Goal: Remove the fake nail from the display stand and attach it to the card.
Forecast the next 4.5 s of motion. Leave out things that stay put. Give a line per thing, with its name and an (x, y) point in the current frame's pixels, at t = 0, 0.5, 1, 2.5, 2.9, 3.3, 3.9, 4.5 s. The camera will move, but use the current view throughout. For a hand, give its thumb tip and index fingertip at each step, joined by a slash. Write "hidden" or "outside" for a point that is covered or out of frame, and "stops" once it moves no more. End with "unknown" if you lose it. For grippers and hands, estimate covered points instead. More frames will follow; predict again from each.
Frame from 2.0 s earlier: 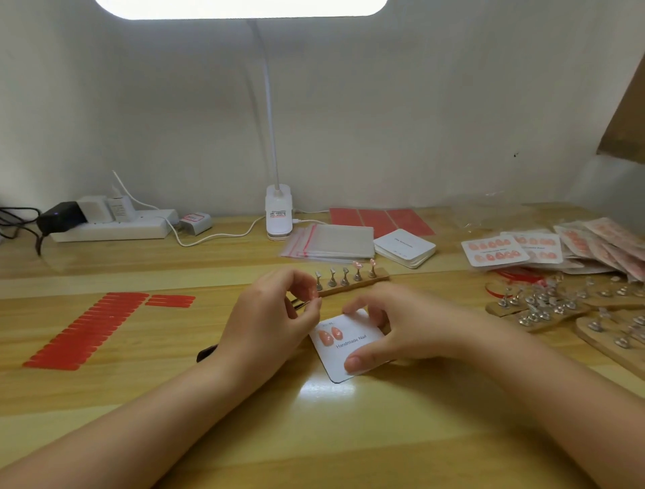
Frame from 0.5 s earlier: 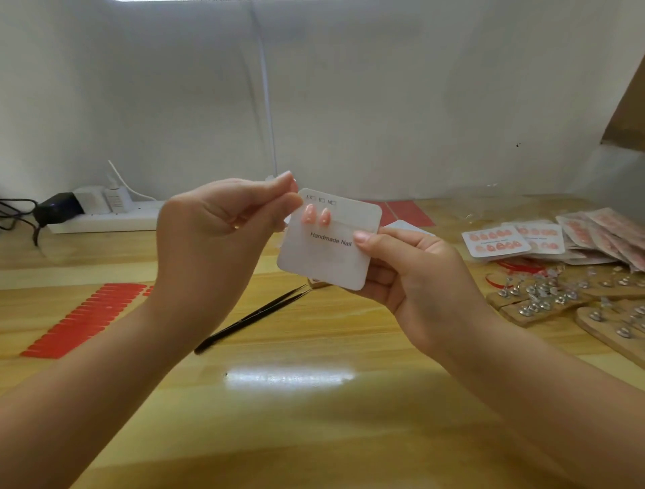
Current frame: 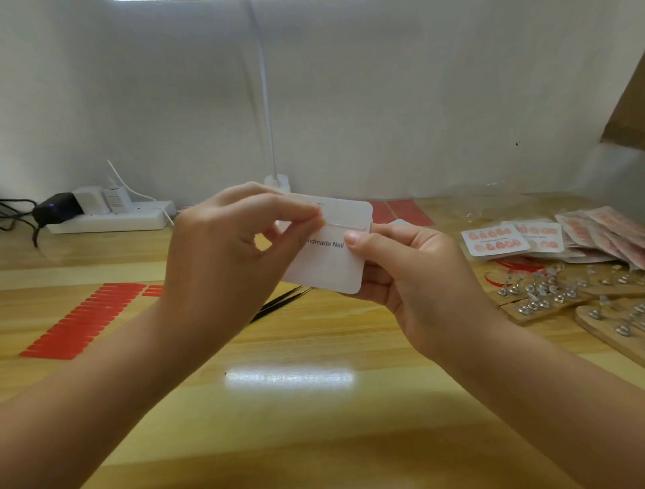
white nail display card: (324, 244) (321, 250) (331, 238) (334, 320) (318, 340) stops
wooden nail display stand: (317, 284) (317, 284) (317, 284) (317, 284) (339, 277) (340, 285) (350, 292) (347, 293)
pink fake nail: hidden (321, 224) (334, 215) (333, 305) (328, 320) stops
pink fake nail: (358, 255) (358, 255) (358, 255) (358, 255) (358, 255) (358, 255) (369, 268) (341, 274)
metal nail holder peg: (358, 265) (358, 265) (358, 265) (358, 265) (358, 265) (358, 265) (369, 276) (342, 285)
left hand: (316, 217)/(319, 207) (316, 225)/(317, 218) (302, 203)/(287, 166) (315, 286)/(307, 285) (306, 283)/(307, 254) (315, 282)/(313, 246) (294, 282)/(305, 250) (350, 293)/(339, 270)
right hand: (349, 238)/(339, 233) (341, 239)/(327, 239) (357, 236)/(345, 228) (351, 268)/(366, 266) (362, 279)/(361, 257) (365, 267)/(364, 277) (367, 271)/(364, 275) (347, 285)/(344, 281)

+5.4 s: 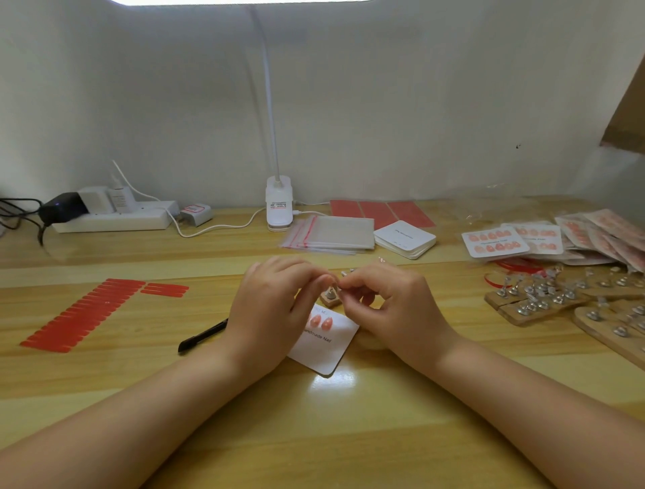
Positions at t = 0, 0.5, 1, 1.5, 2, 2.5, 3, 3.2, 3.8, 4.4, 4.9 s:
white nail display card: (319, 340) (319, 340) (319, 340) (319, 340) (319, 340) (324, 335) (329, 296) (325, 274) (325, 246) (322, 256) (324, 236)
wooden nail display stand: (333, 299) (333, 299) (333, 299) (349, 291) (343, 280) (327, 287) stops
pink fake nail: (326, 324) (326, 324) (326, 324) (326, 324) (326, 324) (328, 318) (337, 283) (332, 257) (335, 225) (334, 219) (332, 214)
pink fake nail: (334, 281) (307, 258) (320, 266) (316, 266) hidden hidden hidden hidden (309, 201) (331, 229) (342, 216)
metal nail holder peg: (340, 287) (364, 254) (367, 270) (369, 273) (362, 266) (362, 266) hidden hidden hidden hidden hidden
left hand: (327, 277)/(333, 279) (302, 256)/(318, 267) (316, 268)/(324, 258) (312, 267)/(324, 263) (312, 266)/(322, 272) (313, 273)/(321, 280) (302, 262)/(313, 268) (288, 240)/(303, 248) (303, 203)/(309, 188) (324, 230)/(324, 218) (308, 212)/(296, 160)
right hand: (344, 292)/(336, 287) (359, 262)/(361, 264) (365, 269)/(363, 275) (367, 274)/(368, 278) (349, 287)/(347, 286) (313, 364)/(321, 297) (327, 339)/(339, 252) (344, 278)/(339, 264) (351, 241)/(346, 238) (332, 248)/(324, 247) (351, 235)/(339, 232)

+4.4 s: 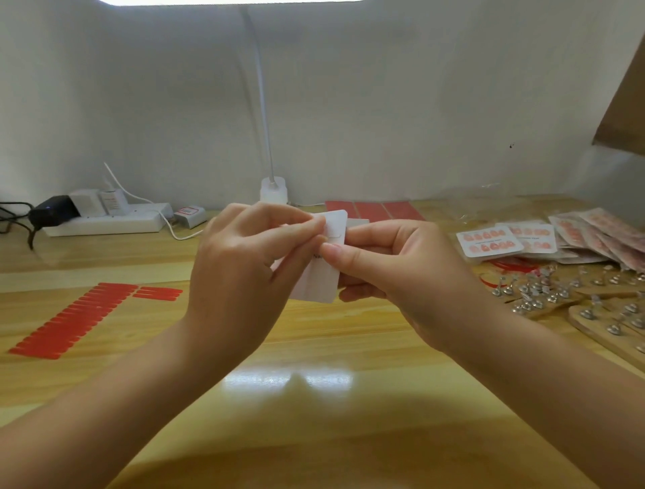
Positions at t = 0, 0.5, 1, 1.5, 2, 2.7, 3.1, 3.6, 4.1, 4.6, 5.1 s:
white nail display card: (314, 258) (317, 238) (329, 252) (326, 276) (314, 265) (319, 253) (330, 258) (334, 263) (320, 268) (319, 270) (318, 262)
pink fake nail: (324, 222) (323, 217) (335, 233) hidden hidden (326, 233) (334, 237) hidden hidden hidden (322, 241)
pink fake nail: (324, 231) (335, 218) (347, 234) (336, 246) (324, 234) (339, 237) (346, 239) (337, 240) (326, 247) (328, 249) (336, 242)
left hand: (317, 232)/(318, 219) (301, 214)/(288, 161) (311, 227)/(305, 203) (335, 245)/(325, 237) (318, 237)/(320, 235) (312, 227)/(285, 176) (317, 237)/(306, 209) (319, 240)/(318, 215) (316, 244)/(313, 242) (324, 247)/(313, 247) (308, 226)/(293, 185)
right hand: (324, 249)/(316, 249) (345, 237)/(332, 233) (347, 236)/(341, 246) (340, 244)/(324, 261) (344, 239)/(321, 256) (353, 232)/(331, 247) (346, 244)/(329, 243) (343, 241)/(327, 255) (342, 248)/(317, 269) (338, 249)/(313, 271) (348, 246)/(322, 258)

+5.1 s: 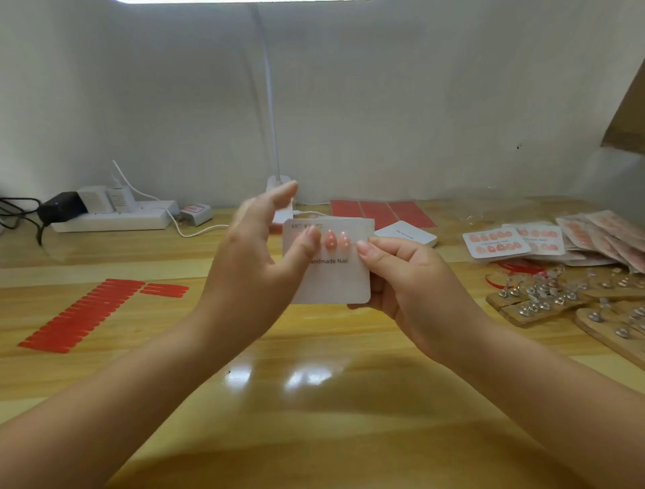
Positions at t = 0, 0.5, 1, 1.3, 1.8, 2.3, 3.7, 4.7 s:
white nail display card: (326, 261) (345, 285) (338, 316) (346, 337) stops
wooden nail display stand: hidden hidden (354, 279) (354, 279) (350, 286) (350, 286) (337, 289) (337, 289)
pink fake nail: (331, 240) (346, 262) (338, 298) (344, 320) stops
pink fake nail: (345, 241) (357, 258) (350, 300) (354, 320) stops
small pink fake nail: hidden hidden hidden (379, 259) (380, 266) (377, 261) (327, 276) (326, 269)
metal nail holder peg: hidden hidden hidden (379, 268) (380, 275) (377, 272) (332, 286) (334, 284)
left hand: (316, 224)/(302, 184) (343, 256)/(336, 240) (329, 282)/(330, 272) (336, 293)/(329, 272) (322, 285)/(324, 277) (327, 277)/(326, 282) (320, 271)/(334, 278) (322, 256)/(328, 270)
right hand: (356, 245)/(329, 257) (354, 254)/(339, 269) (367, 248)/(369, 277) (400, 272)/(402, 246) (377, 269)/(375, 267) (381, 267)/(378, 267) (340, 294)/(329, 287) (338, 294)/(330, 292)

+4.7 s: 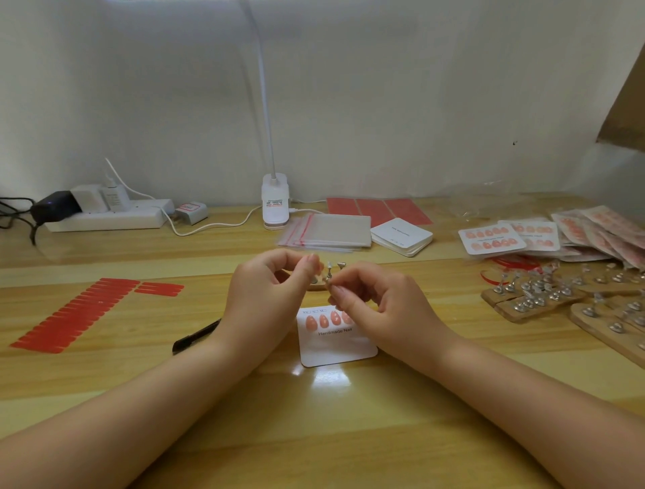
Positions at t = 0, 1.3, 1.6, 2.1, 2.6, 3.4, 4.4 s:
small pink fake nail: (321, 266) (321, 267) (316, 250) hidden hidden (334, 280) (343, 280)
metal nail holder peg: (329, 281) (340, 266) (355, 252) (376, 266) (376, 269) hidden hidden
left hand: (316, 254)/(323, 267) (312, 251)/(321, 269) (314, 246)/(326, 263) (306, 261)/(316, 273) (315, 271)/(318, 276) (329, 282)/(339, 279) (340, 289)/(347, 279)
right hand: (333, 291)/(324, 289) (340, 266)/(335, 272) (355, 253)/(353, 260) (368, 265)/(370, 267) (370, 267)/(371, 268) (332, 284)/(331, 287) (347, 282)/(337, 285)

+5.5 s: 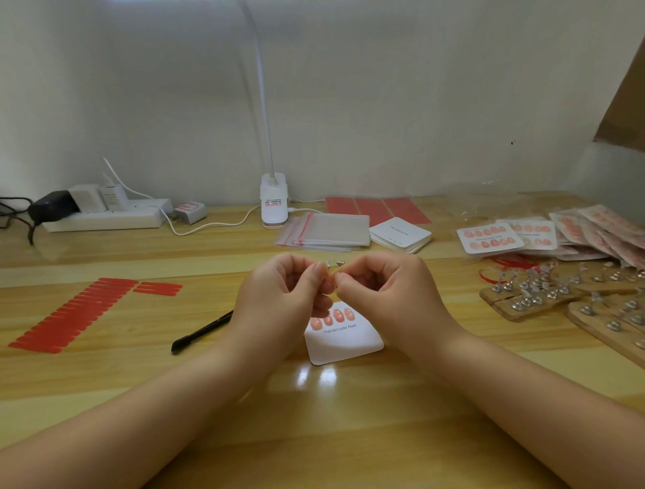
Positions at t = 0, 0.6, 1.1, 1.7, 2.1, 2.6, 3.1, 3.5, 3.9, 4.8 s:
white nail display card: (342, 333) (342, 333) (342, 333) (342, 333) (339, 331) (344, 305) (335, 285) (329, 257) (308, 251) (301, 256)
pink fake nail: (339, 316) (339, 316) (339, 316) (339, 316) (339, 315) (346, 290) (335, 271) (331, 243) hidden hidden
pink fake nail: (350, 315) (350, 315) (350, 315) (350, 315) (350, 314) (357, 290) (345, 270) (343, 243) (322, 234) hidden
small pink fake nail: (328, 268) (307, 248) (326, 256) (312, 249) (310, 248) (302, 240) (293, 231) (285, 223) (311, 216) (324, 233)
left hand: (320, 264)/(325, 275) (305, 246)/(313, 254) (325, 258)/(318, 253) (310, 253)/(313, 251) (308, 251)/(314, 248) (302, 253)/(307, 256) (298, 260)/(303, 265) (277, 219)/(282, 218) (310, 222)/(309, 210) (322, 235)/(319, 227)
right hand: (335, 277)/(332, 287) (346, 263)/(343, 270) (383, 245)/(386, 252) (367, 259)/(389, 287) (345, 346)/(339, 286) (337, 342)/(348, 269) (341, 300)/(350, 256) (347, 259)/(350, 262) (332, 248)/(328, 259) (327, 255)/(311, 256)

